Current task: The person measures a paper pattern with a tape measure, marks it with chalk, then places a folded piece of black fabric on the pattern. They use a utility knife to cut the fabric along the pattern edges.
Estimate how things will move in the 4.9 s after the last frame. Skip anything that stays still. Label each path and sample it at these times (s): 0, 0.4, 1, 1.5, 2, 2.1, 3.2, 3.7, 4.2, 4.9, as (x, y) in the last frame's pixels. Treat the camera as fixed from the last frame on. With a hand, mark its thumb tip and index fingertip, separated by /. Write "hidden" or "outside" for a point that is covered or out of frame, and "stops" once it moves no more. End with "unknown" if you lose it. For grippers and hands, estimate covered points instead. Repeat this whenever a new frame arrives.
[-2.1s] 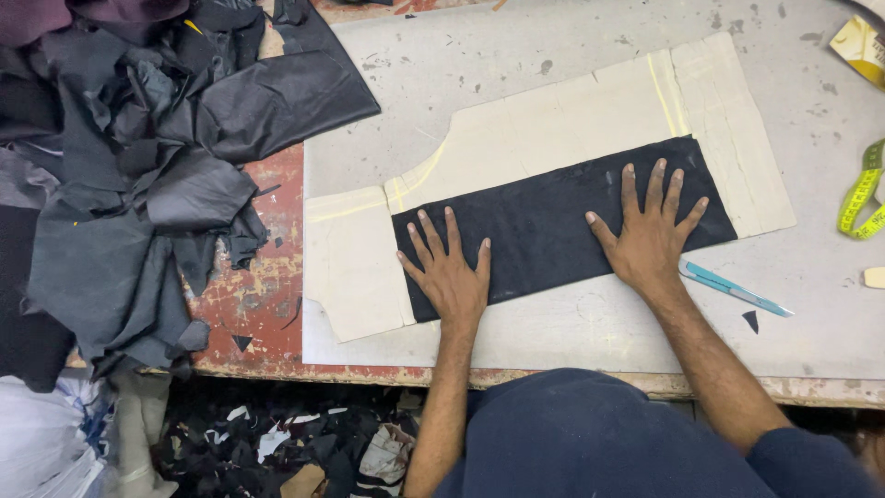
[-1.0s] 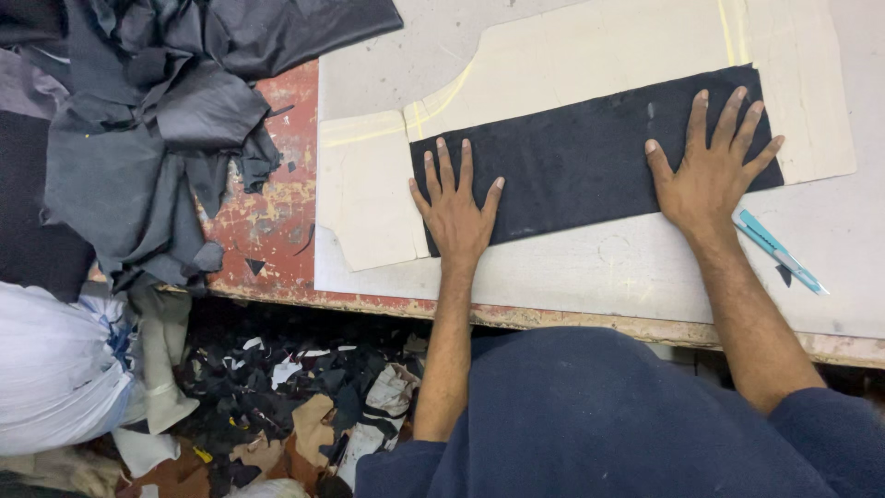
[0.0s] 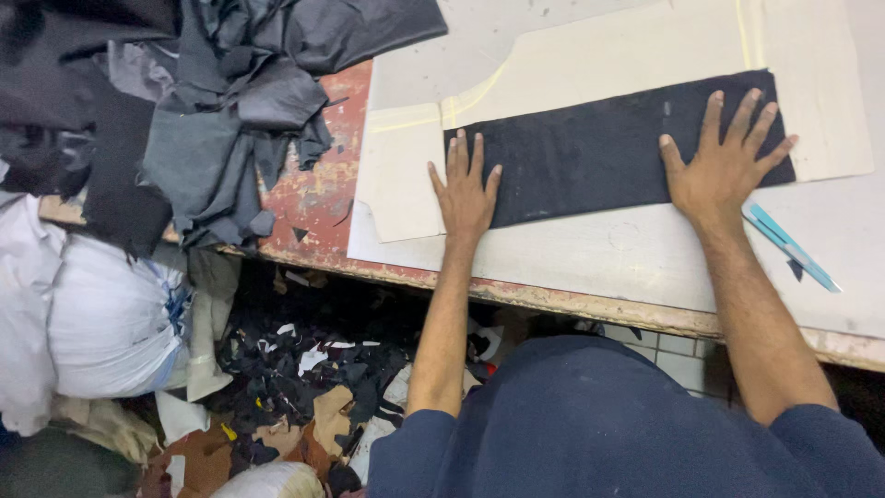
left hand: (498, 168)/(477, 135) (479, 166)/(461, 131) (455, 152)/(444, 147) (453, 149)/(442, 123) (538, 169)/(504, 130) (537, 170)/(500, 130) (544, 172)/(503, 131) (523, 176)/(479, 134) (404, 202)/(398, 156) (417, 217)/(416, 175)
right hand: (667, 141)/(722, 97) (662, 143)/(716, 98) (661, 142)/(714, 98) (660, 140)/(716, 95) (659, 142)/(713, 100) (659, 142)/(714, 99) (578, 109)/(619, 57) (522, 101)/(548, 51) (438, 154)/(453, 107) (434, 196)/(450, 149)

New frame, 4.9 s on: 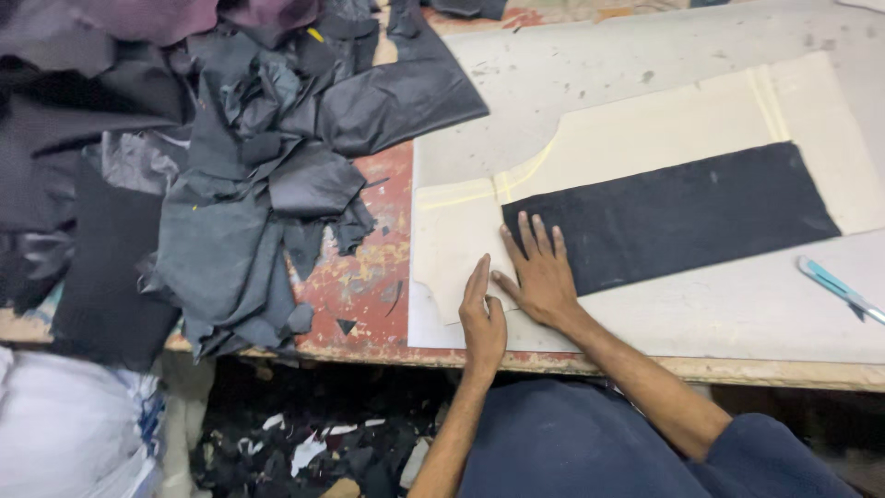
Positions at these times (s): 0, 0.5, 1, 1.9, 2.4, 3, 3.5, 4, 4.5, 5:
black rectangular fabric panel: (666, 221) (666, 221) (666, 221) (644, 200) (625, 119) (730, 209) (635, 280) (640, 278) (648, 283) (648, 283)
beige cardboard vest pattern: (650, 162) (650, 162) (650, 162) (634, 143) (605, 71) (617, 94) stops
left hand: (489, 295)/(485, 254) (641, 241)/(602, 198) (633, 238)/(595, 197) (553, 274)/(567, 257) (533, 194)/(535, 179) (488, 262)/(485, 246) (491, 241)/(488, 233) (488, 241)/(485, 231) (483, 242)/(472, 223) (731, 269)/(735, 218)
right hand: (496, 270)/(507, 224) (755, 193)/(784, 145) (731, 195)/(736, 149) (811, 226)/(785, 204) (761, 123)/(741, 118) outside (758, 214)/(751, 219) (762, 211)/(767, 210) (809, 249)/(818, 239) (846, 321)/(850, 301)

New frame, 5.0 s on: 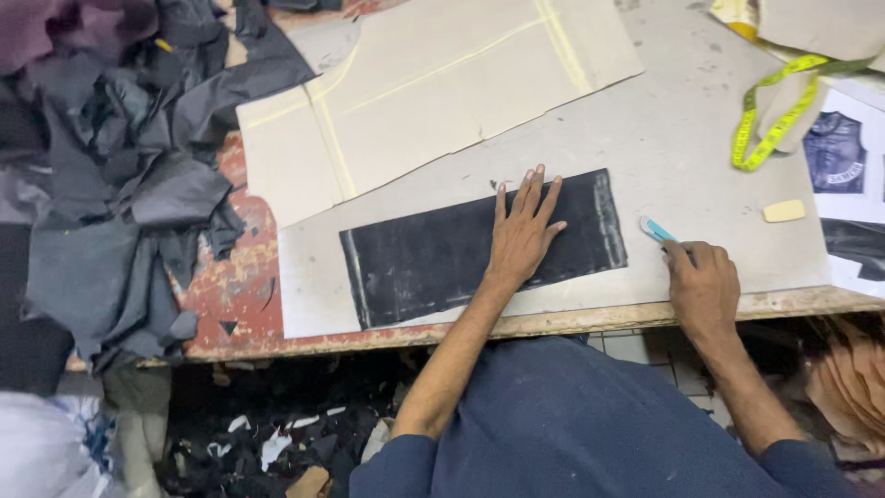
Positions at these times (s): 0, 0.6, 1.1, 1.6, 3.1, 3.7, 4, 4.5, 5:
turquoise utility knife: (661, 235) (696, 245) (700, 264) (853, 133) outside (672, 272) (662, 276) (584, 301) (588, 312)
long cardboard straightedge strip: (740, 19) (740, 19) (740, 19) (740, 19) (869, 167) (623, 197) (616, 192) (566, 199) (571, 207)
left hand: (565, 226)/(558, 178) (593, 227)/(580, 182) (593, 226)/(579, 179) (598, 236)/(578, 181) (589, 218)/(581, 178) (594, 219)/(589, 179) (591, 217)/(584, 173) (573, 206)/(560, 167) (584, 224)/(573, 183)
right hand: (667, 260)/(668, 241) (696, 247)/(686, 219) (713, 267)/(688, 254) (824, 148)/(841, 134) (835, 289)/(826, 290) (648, 271)/(655, 270) (651, 278)/(659, 257) (575, 303)/(595, 265) (576, 316)/(597, 276)

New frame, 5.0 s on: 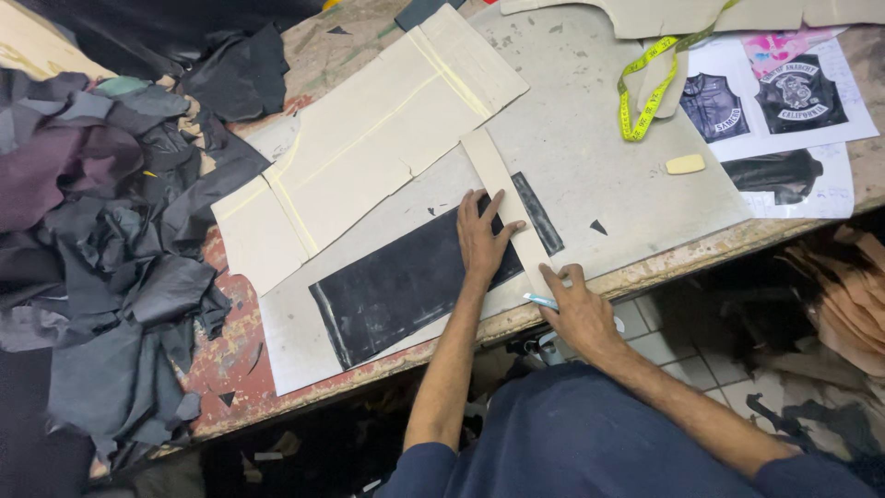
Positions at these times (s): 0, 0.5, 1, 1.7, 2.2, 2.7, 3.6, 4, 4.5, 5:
turquoise utility knife: (543, 300) (551, 308) (551, 309) (554, 306) (557, 303) (582, 238) (528, 192) (576, 282) (552, 193) (528, 190)
left hand: (522, 225)/(501, 193) (526, 226)/(501, 196) (529, 227)/(501, 192) (530, 229)/(497, 195) (532, 229)/(499, 197) (530, 229)/(500, 199) (547, 262)/(511, 188) stops
right hand: (538, 309)/(544, 266) (549, 319)/(557, 277) (550, 319)/(563, 272) (551, 317)/(564, 272) (552, 313)/(566, 272) (583, 247)/(583, 230) (525, 199)/(522, 182) (570, 286)/(566, 264) (551, 202)/(546, 181) (525, 195)/(524, 180)

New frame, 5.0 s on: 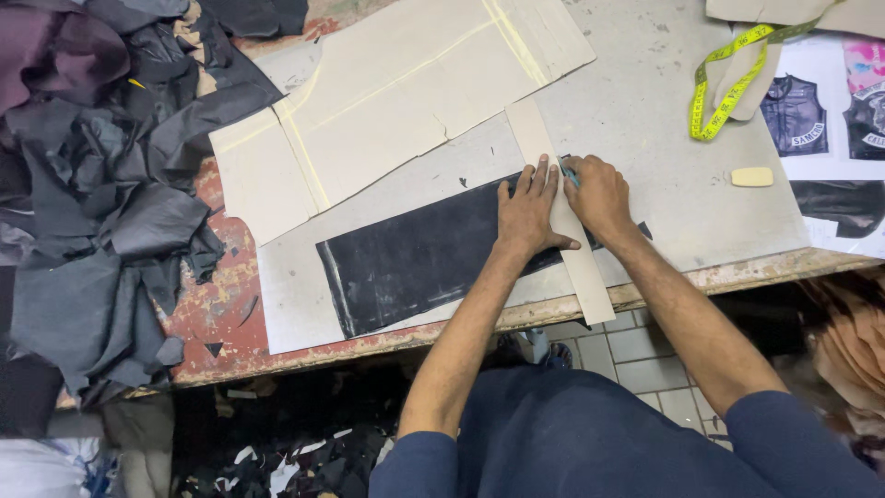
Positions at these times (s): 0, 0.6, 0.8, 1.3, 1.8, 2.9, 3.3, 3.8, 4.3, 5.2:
turquoise utility knife: (570, 174) (572, 193) (603, 275) (649, 313) (608, 299) (425, 350) (407, 348) (410, 348) (402, 343) (355, 249)
long cardboard straightedge strip: (560, 210) (560, 210) (559, 211) (561, 210) (557, 205) (325, 261) (337, 260) (337, 261) (328, 263) (353, 262)
narrow black fabric offcut: hidden hidden (580, 208) (623, 280) hidden hidden hidden hidden hidden hidden
left hand: (575, 254)/(552, 168) (575, 258)/(550, 173) (572, 257)/(550, 171) (570, 247)/(551, 162) (467, 240)/(461, 217) (319, 242)/(304, 209) (345, 218)/(338, 193) (345, 225)/(337, 201) (338, 230)/(319, 191) (348, 245)/(359, 229)
right hand: (566, 179)/(567, 162) (574, 208)/(573, 188) (601, 281)/(599, 257) (666, 318)/(639, 307) (592, 306)/(626, 291) (404, 345)/(409, 327) (385, 341)/(394, 314) (388, 344)/(403, 318) (385, 346)/(401, 320) (351, 254)/(353, 236)

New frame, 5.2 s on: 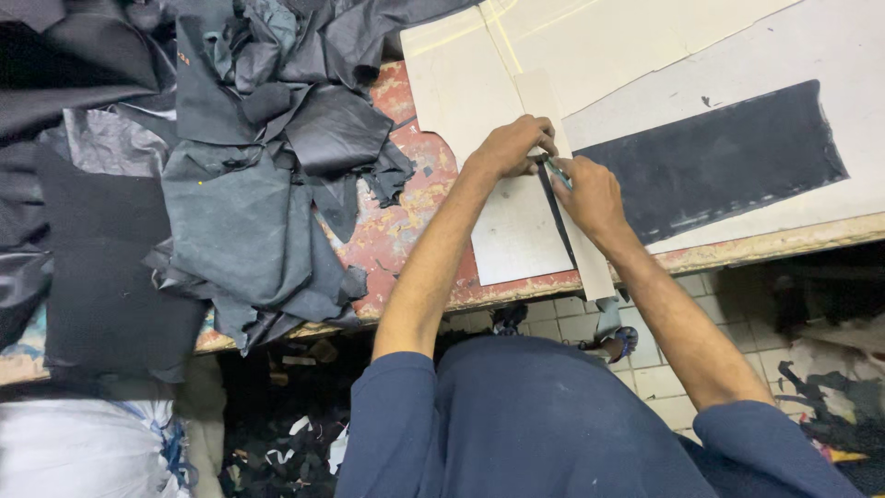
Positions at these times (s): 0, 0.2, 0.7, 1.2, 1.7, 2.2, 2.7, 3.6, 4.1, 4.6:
turquoise utility knife: (559, 174) (558, 179) (571, 228) (588, 295) (631, 300) (841, 384) (581, 207) (583, 268) (588, 296) (734, 201)
long cardboard straightedge strip: (564, 187) (565, 187) (563, 185) (560, 179) (570, 175) (847, 46) (866, 34) stops
thin black fabric sliver: hidden hidden hidden hidden (561, 213) (561, 213) (552, 180) (535, 202) (504, 169) (427, 108)
left hand: (533, 174)/(554, 154) (537, 171)/(556, 153) (538, 168)/(551, 154) (533, 160)/(548, 153) (534, 168)/(529, 163) (507, 191)/(492, 170) (516, 168)/(515, 163) (545, 172)/(553, 171) (488, 149)/(492, 148) (539, 176)/(531, 153)
right hand: (554, 179)/(555, 160) (553, 182)/(551, 163) (563, 227)/(563, 207) (581, 299)/(581, 273) (605, 273)/(603, 276) (842, 168)/(836, 163) (583, 217)/(577, 192) (576, 265)/(573, 241) (592, 307)/(581, 282) (735, 216)/(727, 187)

